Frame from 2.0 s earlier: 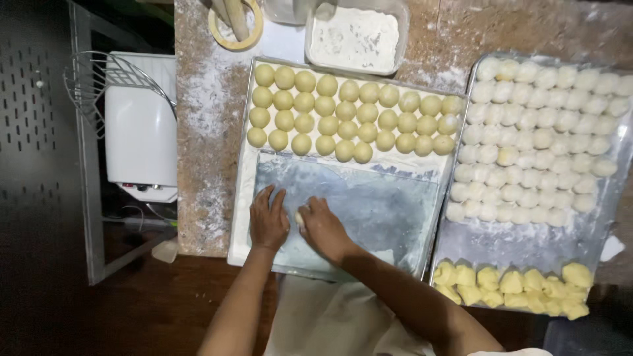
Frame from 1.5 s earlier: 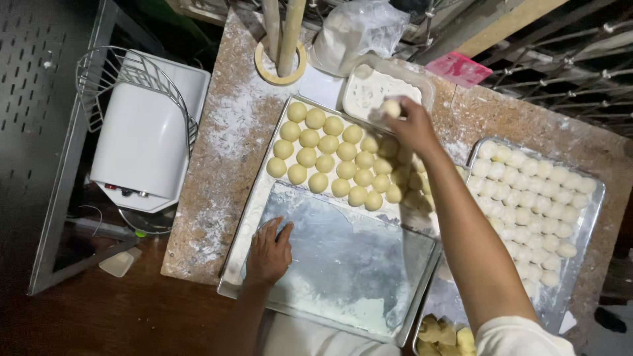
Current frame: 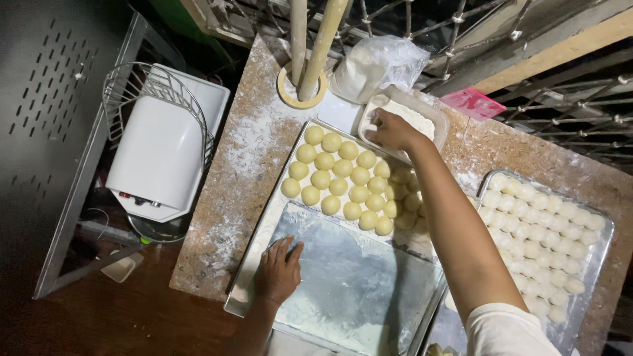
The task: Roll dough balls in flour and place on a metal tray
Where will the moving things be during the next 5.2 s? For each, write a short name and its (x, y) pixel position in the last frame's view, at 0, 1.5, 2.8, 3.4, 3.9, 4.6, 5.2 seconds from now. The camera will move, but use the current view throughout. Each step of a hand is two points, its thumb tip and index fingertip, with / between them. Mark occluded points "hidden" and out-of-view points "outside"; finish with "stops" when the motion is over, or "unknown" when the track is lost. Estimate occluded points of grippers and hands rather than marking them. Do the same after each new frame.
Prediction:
round dough ball: (374, 119) (570, 331) (558, 339) stops
yellow dough piece: hidden hidden (371, 307) (327, 275) (325, 266) hidden hidden
yellow dough piece: hidden hidden (453, 346) (384, 314) (390, 310) hidden hidden
right hand: (368, 140)/(373, 130) (536, 331)/(544, 326) (457, 349)/(453, 336) (376, 312)/(384, 302) (388, 309)/(393, 298) (352, 294)/(356, 290) (370, 306)/(376, 296)

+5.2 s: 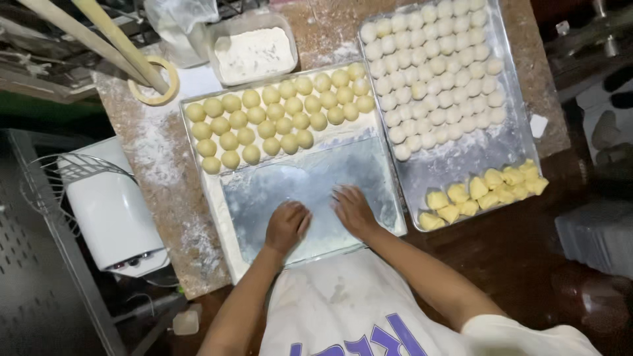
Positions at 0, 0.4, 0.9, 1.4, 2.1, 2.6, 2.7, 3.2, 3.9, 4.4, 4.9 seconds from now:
left hand: (306, 228)/(302, 225) (300, 214)/(296, 212) (298, 232)/(296, 231) (277, 226)/(274, 232) (276, 214)/(272, 210) (297, 228)/(297, 229) (285, 234)/(282, 234) (298, 212)/(292, 204) (275, 223)/(267, 212) (301, 216)/(291, 202) (285, 212)/(282, 212)
right hand: (338, 215)/(338, 204) (326, 206)/(324, 200) (337, 220)/(338, 216) (337, 208)/(338, 206) (331, 196)/(334, 193) (332, 220)/(340, 222) (341, 215)/(352, 221) (323, 209)/(326, 203) (354, 201)/(366, 186) (312, 226)/(311, 211) (330, 204)/(336, 204)

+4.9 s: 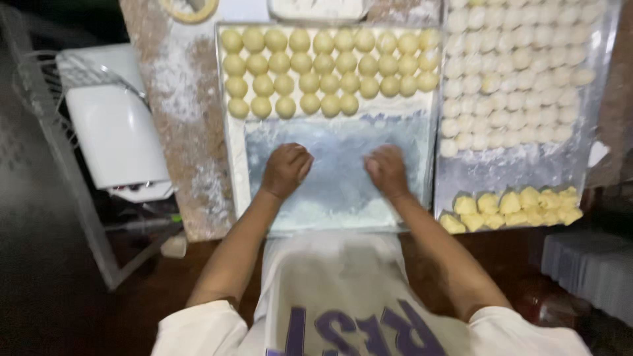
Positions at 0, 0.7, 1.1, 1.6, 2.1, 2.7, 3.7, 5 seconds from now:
yellow dough piece: hidden (380, 174) (367, 173) (345, 180) (342, 174) (338, 190) (322, 187) (310, 193)
left hand: (311, 176)/(308, 174) (327, 191)/(318, 186) (263, 185)/(271, 174) (317, 182)/(308, 162) (322, 202)/(321, 187) (331, 183)/(348, 182) (308, 165)/(332, 159) (295, 171)/(322, 166)
right hand: (360, 178)/(365, 179) (387, 193)/(405, 169) (363, 187)/(378, 176) (339, 194)/(347, 172) (334, 191)/(345, 167) (331, 212)/(340, 204) (324, 202)/(326, 193) (313, 207)/(313, 197)

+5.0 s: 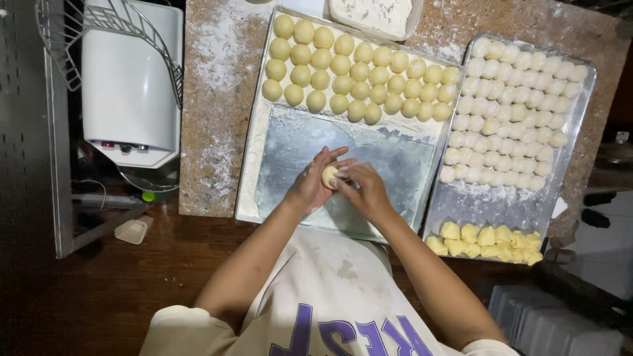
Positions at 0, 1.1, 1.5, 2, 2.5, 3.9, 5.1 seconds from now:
yellow dough piece: (330, 177) (325, 172) (341, 185) (349, 181) (349, 175) outside outside
left hand: (326, 151)/(346, 154) (334, 161)/(341, 158) (343, 163)/(352, 165) (344, 163)/(356, 163) (346, 164)/(355, 160) (315, 145)/(296, 122) (274, 147)/(262, 133)
right hand: (335, 189)/(337, 180) (331, 184)/(332, 177) (345, 190)/(345, 183) (352, 190)/(352, 179) (354, 184)/(353, 178) (374, 21)/(377, 5) (344, 7)/(348, 6)

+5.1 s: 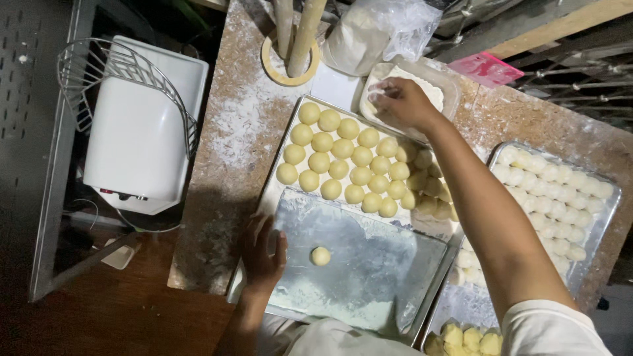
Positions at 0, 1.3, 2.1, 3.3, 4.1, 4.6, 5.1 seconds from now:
yellow dough piece: (320, 256) (320, 256) hidden (355, 260) (380, 80) (378, 91) (377, 101)
yellow dough piece: (377, 97) hidden (465, 299) (450, 295) stops
left hand: (282, 241)/(272, 225) (333, 255)/(328, 239) (388, 264)/(391, 250) (330, 256)/(331, 243) (335, 252)/(328, 236) stops
right hand: (375, 109)/(379, 105) (404, 119)/(404, 102) (458, 311)/(477, 304) (362, 263)/(352, 250) (378, 97)/(381, 83) (376, 116)/(380, 96) (373, 127)/(377, 114)

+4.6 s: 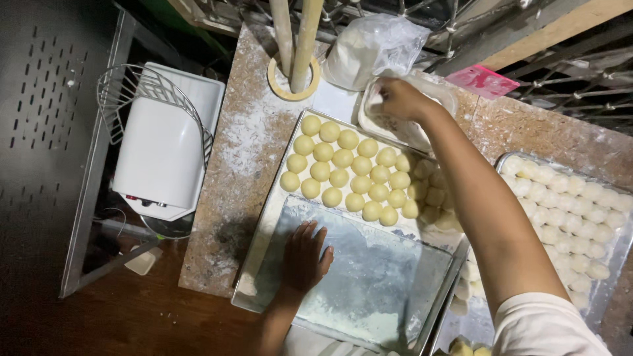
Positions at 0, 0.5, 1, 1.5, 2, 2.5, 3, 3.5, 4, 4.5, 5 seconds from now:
yellow dough piece: (375, 97) (374, 107) (458, 187) (484, 307) (472, 304) stops
yellow dough chunk: hidden hidden hidden outside outside outside (389, 318) (367, 309) (348, 305) hidden hidden
yellow dough chunk: hidden hidden hidden hidden hidden outside (460, 347) (392, 296) (394, 289) hidden hidden
left hand: (332, 253)/(326, 235) (332, 255)/(325, 236) (337, 255)/(331, 239) (349, 263)/(341, 246) outside/(460, 353) outside/(478, 348) (343, 307)/(347, 278) (340, 300)/(344, 278) (330, 297)/(335, 266) (348, 291)/(353, 278) (318, 281)/(316, 278)
right hand: (372, 121)/(377, 102) (369, 131)/(374, 119) (456, 192)/(457, 180) (481, 316)/(494, 311) outside/(476, 350) outside outside/(402, 336) unknown

